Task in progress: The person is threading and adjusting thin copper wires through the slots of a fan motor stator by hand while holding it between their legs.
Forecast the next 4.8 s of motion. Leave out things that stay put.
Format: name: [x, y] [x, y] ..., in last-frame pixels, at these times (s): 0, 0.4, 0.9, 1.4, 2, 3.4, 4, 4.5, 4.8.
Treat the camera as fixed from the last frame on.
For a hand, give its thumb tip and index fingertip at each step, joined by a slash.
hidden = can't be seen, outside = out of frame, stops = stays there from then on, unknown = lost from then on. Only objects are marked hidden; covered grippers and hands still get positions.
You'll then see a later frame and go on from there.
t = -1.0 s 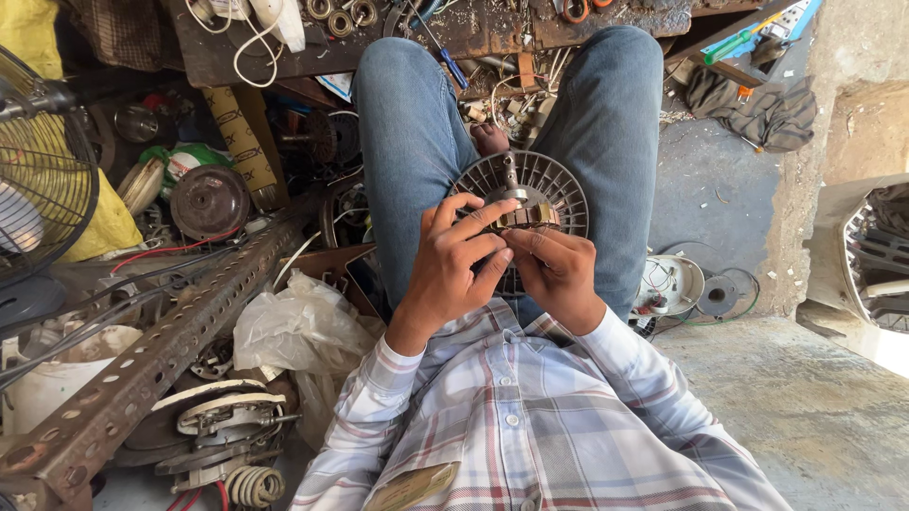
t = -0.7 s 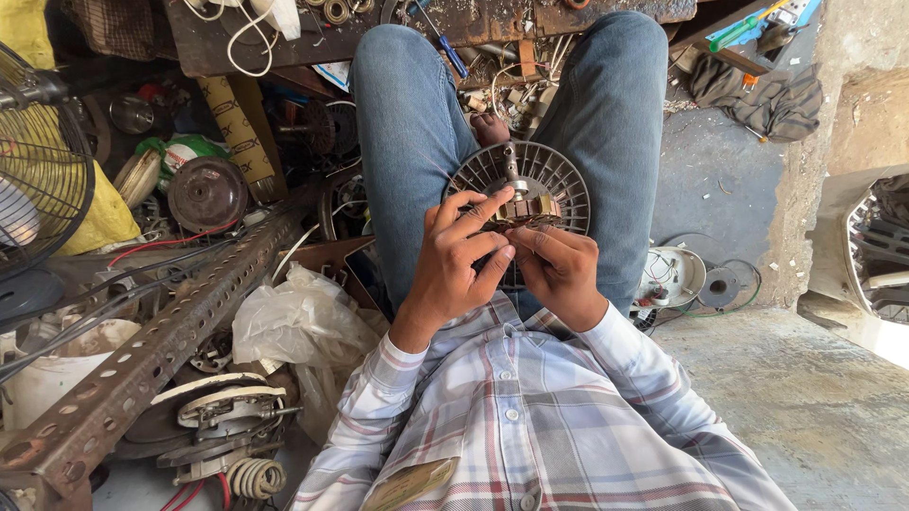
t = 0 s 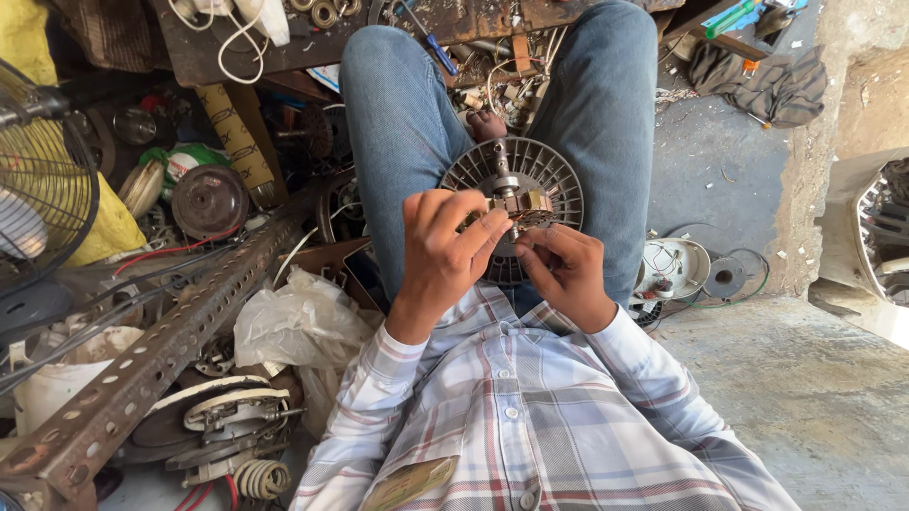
fan motor stator with metal shaft: [514, 207] [510, 215] [501, 216] [504, 218] [537, 213] [519, 210] [491, 206] [522, 198] [512, 203]
thin copper wire: [517, 223] [482, 205] [437, 183] [392, 161] hidden hidden [378, 155] hidden hidden
left hand: [509, 223]/[505, 213] [518, 157]/[506, 151] [486, 220]/[470, 224] [492, 266]/[498, 260] [540, 184]/[529, 193] [523, 154]/[508, 157] [502, 258]/[490, 248] [521, 232]/[520, 226] [536, 193]/[531, 194]
right hand: [519, 247]/[524, 238] [532, 233]/[537, 236] [542, 176]/[506, 204] [510, 266]/[510, 243] [528, 235]/[533, 237] [527, 225]/[533, 229] [534, 169]/[508, 180] [516, 247]/[529, 234] [525, 233]/[528, 226]

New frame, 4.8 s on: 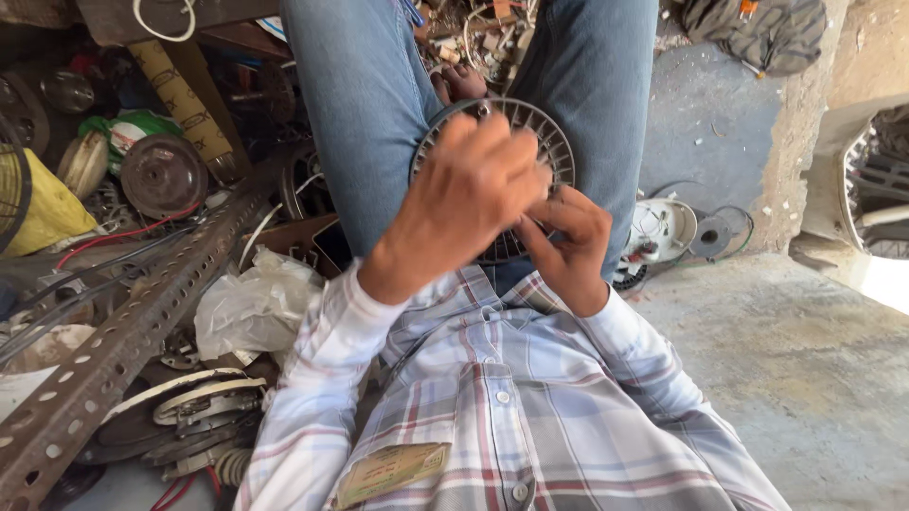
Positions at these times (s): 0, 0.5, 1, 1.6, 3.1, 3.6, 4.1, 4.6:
fan motor stator with metal shaft: [504, 185] [485, 197] [479, 191] [472, 183] [498, 216] [526, 214] [493, 214] [505, 211]
thin copper wire: hidden hidden [354, 84] [348, 79] hidden hidden [502, 153] hidden
left hand: [532, 178]/[526, 179] [468, 142]/[443, 141] [449, 116]/[430, 119] [443, 114]/[421, 116] [502, 291]/[498, 286] [531, 220]/[522, 228] [475, 165]/[457, 167] [508, 288]/[501, 282]
right hand: [518, 217]/[521, 209] [525, 211]/[534, 181] [499, 191]/[516, 180] [505, 188]/[505, 161] [505, 266]/[505, 248] [514, 230]/[514, 229] [536, 179]/[505, 196] [517, 273]/[510, 257]

